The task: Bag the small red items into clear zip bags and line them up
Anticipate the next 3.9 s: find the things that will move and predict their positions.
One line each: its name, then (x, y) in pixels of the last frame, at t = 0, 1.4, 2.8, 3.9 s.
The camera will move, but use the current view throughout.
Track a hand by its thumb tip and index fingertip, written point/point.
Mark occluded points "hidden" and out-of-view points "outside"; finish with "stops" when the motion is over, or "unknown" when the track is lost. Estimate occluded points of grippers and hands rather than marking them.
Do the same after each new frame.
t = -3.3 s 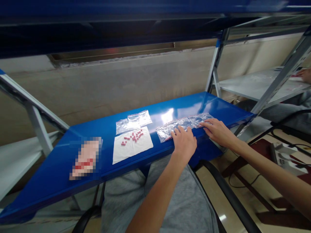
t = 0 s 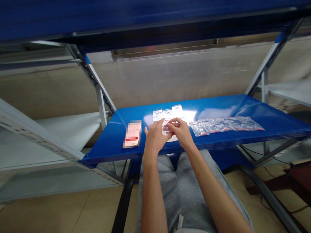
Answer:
small clear zip bag: (166, 126) (151, 129) (162, 128) (158, 130)
left hand: (172, 132)/(167, 120) (157, 129)/(150, 123) (168, 129)/(163, 120) (164, 130)/(159, 124)
right hand: (166, 124)/(169, 124) (181, 121)/(180, 120) (166, 124)/(167, 131) (178, 125)/(176, 125)

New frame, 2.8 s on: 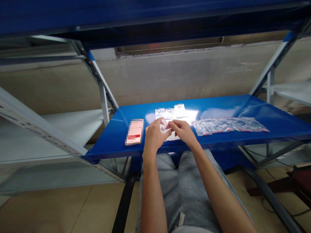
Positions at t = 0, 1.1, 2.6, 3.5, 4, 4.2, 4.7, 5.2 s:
right hand: (168, 122)/(169, 130) (180, 124)/(178, 124) (182, 124)/(178, 123) (180, 124)/(177, 123) (180, 123)/(178, 123) (178, 122)/(177, 123) (167, 126)/(170, 130) (178, 123)/(176, 123)

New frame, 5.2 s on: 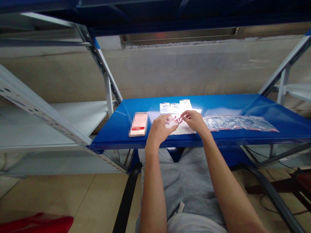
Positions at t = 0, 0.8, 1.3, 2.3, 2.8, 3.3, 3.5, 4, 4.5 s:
left hand: (177, 125)/(173, 116) (178, 127)/(174, 116) (178, 126)/(176, 117) (161, 118)/(164, 112) (173, 119)/(169, 112) (186, 124)/(177, 111) (185, 124)/(177, 111) (167, 111)/(170, 107) (167, 115)/(167, 109)
right hand: (184, 117)/(181, 118) (181, 117)/(180, 119) (174, 119)/(176, 124) (175, 115)/(178, 121) (174, 114)/(178, 121) (177, 114)/(180, 120) (175, 115)/(179, 121) (178, 114)/(182, 120) (180, 113)/(182, 119)

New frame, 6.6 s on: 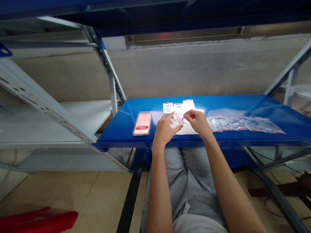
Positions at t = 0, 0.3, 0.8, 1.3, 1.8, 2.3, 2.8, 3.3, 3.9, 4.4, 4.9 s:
small clear zip bag: (176, 120) (177, 121) (177, 121) (176, 121) (176, 123) (176, 121) (174, 122) (177, 122) (179, 125) (181, 125) (182, 124)
left hand: (182, 126)/(177, 113) (182, 125)/(179, 112) (182, 125)/(178, 112) (181, 124)/(177, 111) (182, 127)/(179, 114) (181, 125)/(177, 113) (179, 126)/(175, 114) (182, 127)/(179, 114) (177, 117)/(178, 115) (176, 115)/(175, 119) (179, 114)/(179, 117)
right hand: (184, 116)/(184, 118) (180, 117)/(179, 120) (187, 120)/(185, 120) (186, 120)/(184, 121) (180, 121)/(180, 124) (185, 123)/(182, 122) (183, 122)/(182, 123) (180, 118)/(182, 124) (181, 122)/(184, 117) (184, 118)/(186, 118) (184, 116)/(187, 119)

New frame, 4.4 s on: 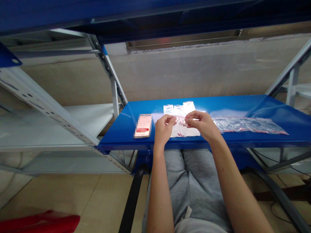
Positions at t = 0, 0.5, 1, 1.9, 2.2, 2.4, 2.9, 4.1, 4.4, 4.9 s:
small clear zip bag: (180, 127) (182, 126) (183, 127) (207, 126) (228, 110) (246, 107) (209, 105) (206, 111) stops
left hand: (176, 117)/(175, 121) (178, 116)/(179, 119) (180, 117)/(181, 122) (199, 115)/(201, 119) (223, 99)/(224, 105) (241, 96)/(241, 101) (209, 106)/(203, 101) (136, 141)/(127, 135) (135, 140)/(118, 134) (135, 140)/(113, 136)
right hand: (183, 119)/(186, 119) (184, 118)/(187, 120) (182, 120)/(183, 122) (203, 115)/(202, 121) (231, 111)/(226, 111) (252, 109)/(252, 112) (213, 107)/(214, 107) (178, 140)/(177, 140) (179, 141)/(174, 139) (179, 140)/(174, 138)

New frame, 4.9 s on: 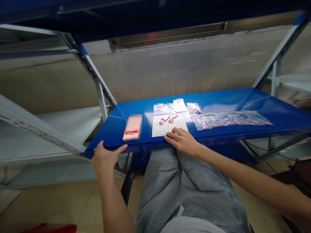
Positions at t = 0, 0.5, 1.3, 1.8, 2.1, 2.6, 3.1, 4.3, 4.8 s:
small clear zip bag: (179, 106) (179, 106) (179, 106) (180, 106) (179, 106) (175, 88) (167, 111) (162, 120) (160, 123)
left hand: (124, 144)/(101, 141) (125, 144)/(103, 143) (158, 112)/(156, 105) (170, 107)/(170, 102) (173, 109)/(173, 104) (180, 94)/(169, 77) (172, 112)/(162, 96) (169, 121)/(162, 110) (166, 126)/(159, 114)
right hand: (169, 140)/(164, 138) (168, 141)/(164, 138) (180, 107)/(176, 104) (179, 103)/(178, 100) (181, 100)/(179, 100) (174, 86)/(179, 85) (166, 106)/(169, 112) (165, 117)/(165, 119) (175, 122)/(171, 119)

